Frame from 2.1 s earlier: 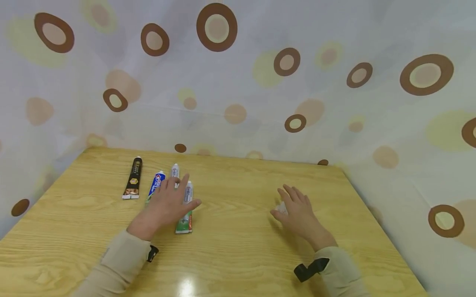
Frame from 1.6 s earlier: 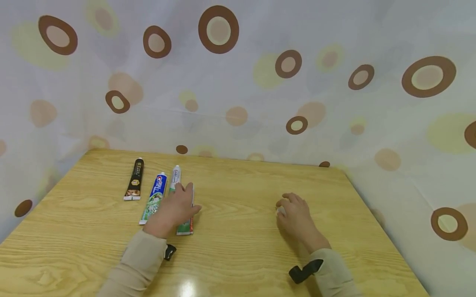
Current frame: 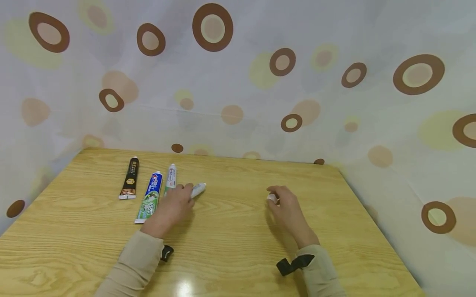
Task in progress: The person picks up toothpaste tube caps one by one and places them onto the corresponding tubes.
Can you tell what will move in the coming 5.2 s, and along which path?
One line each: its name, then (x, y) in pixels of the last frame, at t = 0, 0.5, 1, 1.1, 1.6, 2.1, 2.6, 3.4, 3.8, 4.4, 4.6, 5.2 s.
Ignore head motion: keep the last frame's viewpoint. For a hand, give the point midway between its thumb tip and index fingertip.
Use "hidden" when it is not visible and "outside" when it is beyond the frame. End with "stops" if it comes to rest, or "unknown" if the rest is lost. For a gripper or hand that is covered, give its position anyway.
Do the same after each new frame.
green and white toothpaste tube: (187, 198) (194, 190) (203, 187) (204, 186) (209, 187) (220, 188) (219, 192) stops
white toothpaste cap: (271, 197) (269, 196) (267, 194) (266, 193) (253, 189) (251, 187) (248, 189) (247, 194) stops
left hand: (200, 190) (207, 186) (212, 186) (213, 186) (217, 187) (224, 188) (221, 191) stops
right hand: (272, 193) (268, 194) (267, 192) (267, 190) (257, 186) (256, 183) (252, 185) (251, 187) stops

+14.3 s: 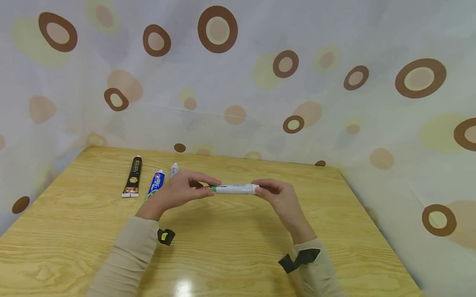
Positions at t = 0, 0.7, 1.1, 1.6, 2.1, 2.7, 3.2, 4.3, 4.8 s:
green and white toothpaste tube: (228, 189) (232, 181) (233, 180) (232, 178) (230, 180) stops
white toothpaste cap: (256, 189) (257, 182) (255, 180) (253, 180) (251, 181) stops
left hand: (224, 188) (226, 179) (227, 179) (227, 177) (226, 178) (226, 181) (217, 169) (192, 170) (193, 177)
right hand: (259, 185) (260, 178) (259, 178) (256, 178) (255, 179) (254, 179) (258, 171) (292, 188) (286, 198)

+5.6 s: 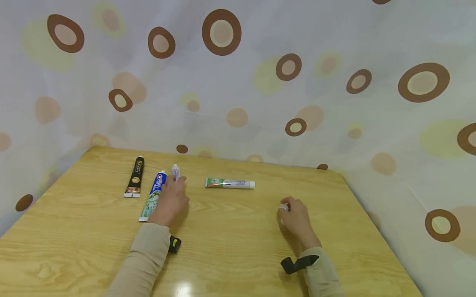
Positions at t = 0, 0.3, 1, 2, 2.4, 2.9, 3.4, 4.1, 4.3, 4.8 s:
green and white toothpaste tube: (176, 182) (179, 184) (179, 185) (177, 173) (183, 170) (189, 171) (197, 173) (216, 187) (219, 190) (222, 197)
white toothpaste cap: (284, 207) (284, 207) (285, 206) (288, 199) (288, 195) (288, 192) (273, 186) (263, 190) (261, 190) (254, 194)
left hand: (192, 186) (194, 194) (195, 193) (193, 173) (198, 170) (201, 167) (206, 170) (223, 184) (225, 186) (229, 193)
right hand: (285, 204) (286, 204) (286, 202) (289, 194) (289, 190) (287, 187) (274, 181) (268, 187) (266, 187) (259, 191)

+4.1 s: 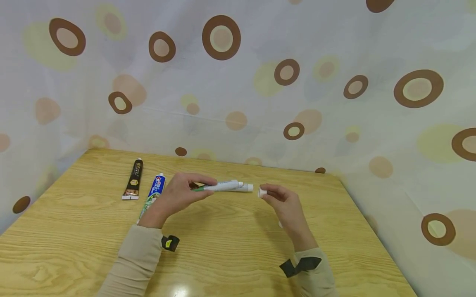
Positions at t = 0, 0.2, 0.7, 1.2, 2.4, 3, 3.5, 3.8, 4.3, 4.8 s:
green and white toothpaste tube: (216, 187) (220, 190) (225, 196) stops
white toothpaste cap: (262, 193) (259, 193) (253, 197) (254, 198) stops
left hand: (221, 187) (223, 189) (228, 195) stops
right hand: (266, 189) (264, 190) (257, 194) stops

